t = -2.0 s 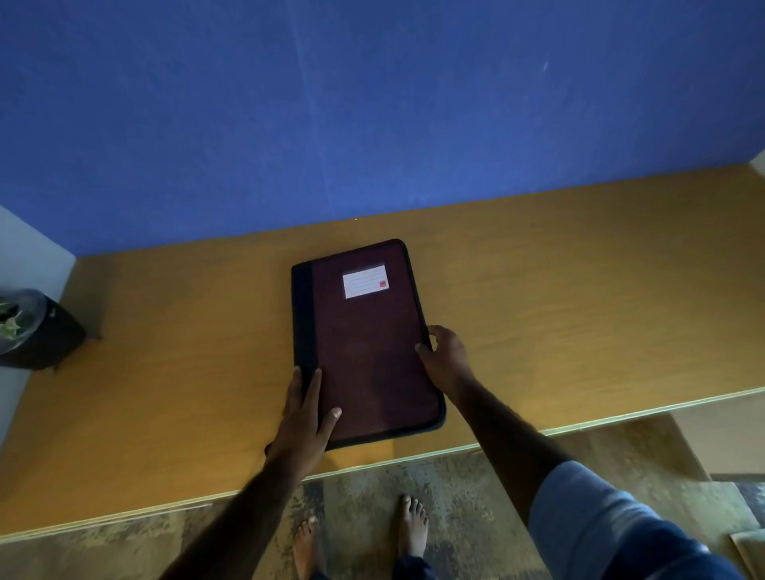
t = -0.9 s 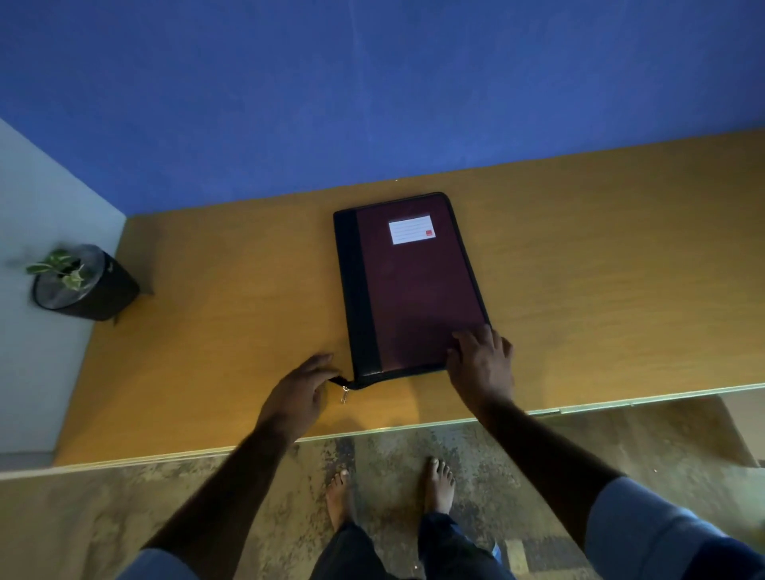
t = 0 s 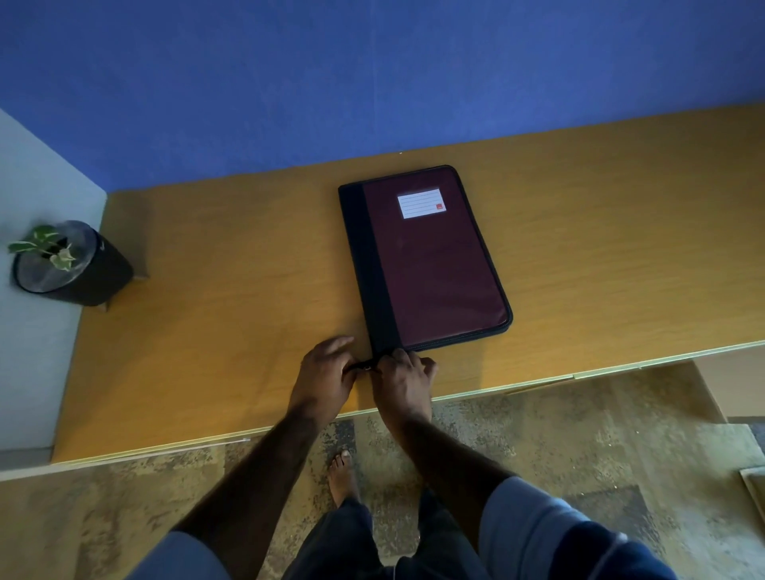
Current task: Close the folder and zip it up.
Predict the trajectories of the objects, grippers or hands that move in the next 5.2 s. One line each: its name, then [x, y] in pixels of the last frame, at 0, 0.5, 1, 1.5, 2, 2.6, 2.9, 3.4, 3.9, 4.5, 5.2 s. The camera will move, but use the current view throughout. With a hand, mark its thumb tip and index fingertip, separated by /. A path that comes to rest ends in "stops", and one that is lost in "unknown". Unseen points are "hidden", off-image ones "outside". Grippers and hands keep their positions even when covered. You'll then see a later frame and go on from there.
left hand: [356, 371]/[353, 369] [356, 370]/[352, 371] [354, 369]/[353, 369] [370, 353]/[364, 335] [507, 324]/[477, 275] [506, 321]/[494, 282] [507, 319]/[496, 282] [499, 324]/[494, 284] [500, 326]/[494, 286] [490, 273]/[469, 244] [423, 182]/[405, 170]
right hand: [380, 370]/[380, 374] [425, 357]/[423, 363] [480, 344]/[479, 350] [521, 323]/[518, 326] [516, 324]/[519, 326] [521, 323]/[520, 326] [524, 315]/[525, 318] [509, 285]/[512, 286] [495, 237]/[494, 238] [488, 218]/[486, 222] [482, 197]/[484, 199]

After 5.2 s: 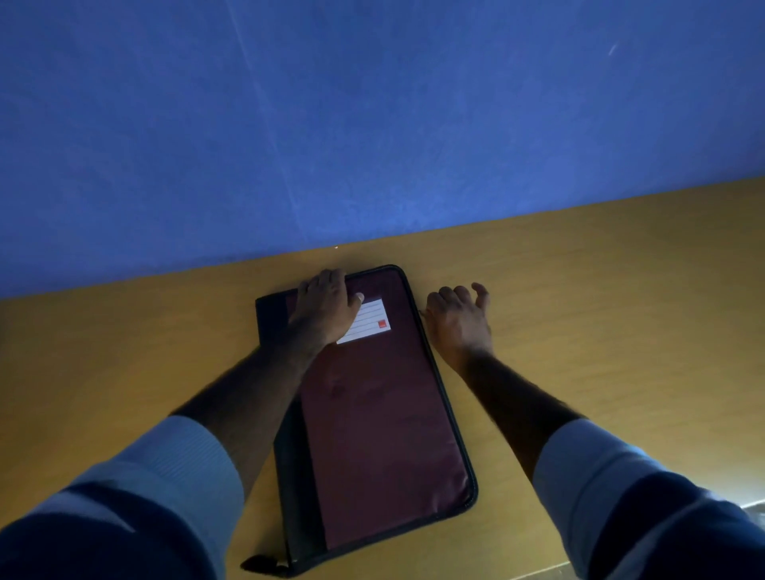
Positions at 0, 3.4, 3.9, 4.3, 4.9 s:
maroon zip folder with black spine: [365, 409] [374, 420] [376, 427] [372, 413] [348, 358]
left hand: [360, 294]/[340, 274] [281, 366]/[271, 363] [298, 442]/[280, 422] [291, 433]/[275, 405] [274, 377]/[255, 353]
right hand: [433, 311]/[436, 314] [433, 367]/[439, 365] [437, 438]/[456, 406] [441, 412]/[439, 390] [414, 361]/[420, 340]

